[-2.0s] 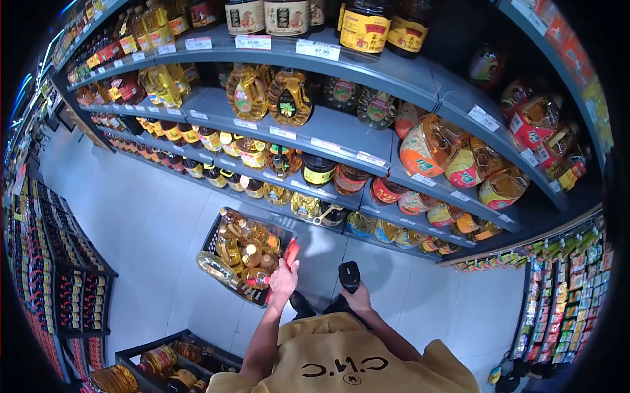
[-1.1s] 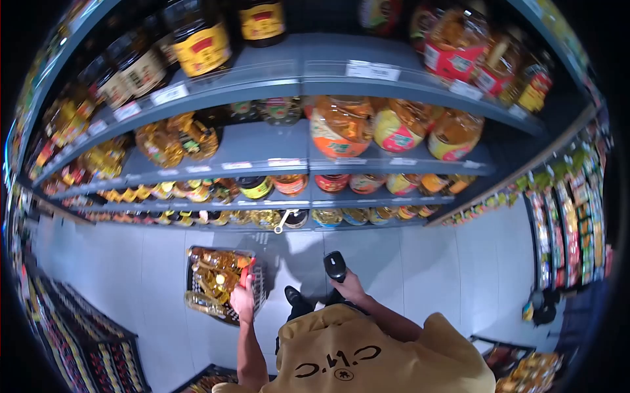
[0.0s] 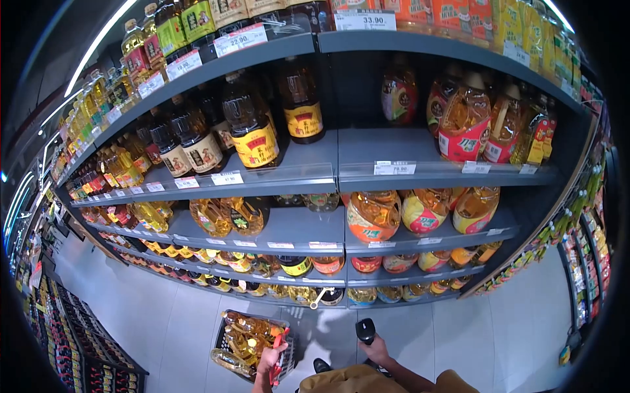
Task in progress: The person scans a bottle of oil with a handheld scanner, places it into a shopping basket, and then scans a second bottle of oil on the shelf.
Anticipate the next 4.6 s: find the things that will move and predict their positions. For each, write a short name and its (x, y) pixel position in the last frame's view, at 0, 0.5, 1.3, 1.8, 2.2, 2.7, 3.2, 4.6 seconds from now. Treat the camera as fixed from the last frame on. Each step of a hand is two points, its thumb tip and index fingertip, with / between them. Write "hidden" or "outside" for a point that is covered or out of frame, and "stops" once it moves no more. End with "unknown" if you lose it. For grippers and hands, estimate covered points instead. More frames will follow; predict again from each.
black handheld barcode scanner: (366, 330) (365, 331) (358, 334) (346, 337) (339, 337) (343, 337) (344, 335) (366, 325)
shopping basket with red handle, filled with oil bottles: (253, 345) (248, 346) (243, 346) (235, 347) (234, 345) (236, 343) (239, 341) (265, 330)
left hand: (286, 345)/(285, 350) (285, 345)/(282, 353) (282, 342)/(275, 346) (282, 345)/(276, 347) (281, 345)/(271, 344) (282, 345)/(275, 345) (282, 345)/(273, 349) (290, 342)/(284, 332)
right hand: (359, 344)/(365, 337) (359, 345)/(365, 337) (354, 346)/(359, 344) (342, 350)/(348, 348) (335, 349)/(341, 350) (338, 350)/(343, 352) (337, 349)/(345, 342) (358, 337)/(366, 331)

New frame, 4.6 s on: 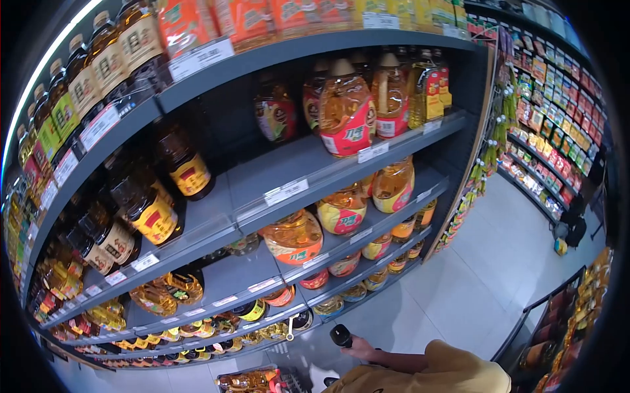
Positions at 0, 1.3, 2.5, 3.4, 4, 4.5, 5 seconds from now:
black handheld barcode scanner: (342, 336) (379, 320) (354, 304) (369, 283) (346, 284) (324, 258) (297, 180)
shopping basket with red handle, filled with oil bottles: (256, 381) (274, 389) (259, 378) (260, 385) (256, 387) (221, 354) (221, 354)
left hand: (285, 382)/(274, 376) (280, 383)/(271, 386) (277, 375)/(272, 382) (280, 381)/outside (280, 384)/outside (293, 297)/(285, 290) (223, 199)/(213, 188)
right hand: (341, 350)/(345, 341) (377, 334)/(381, 327) (353, 318)/(357, 308) (373, 297)/(373, 291) (352, 301)/(349, 291) (322, 279)/(321, 262) (300, 209)/(298, 202)

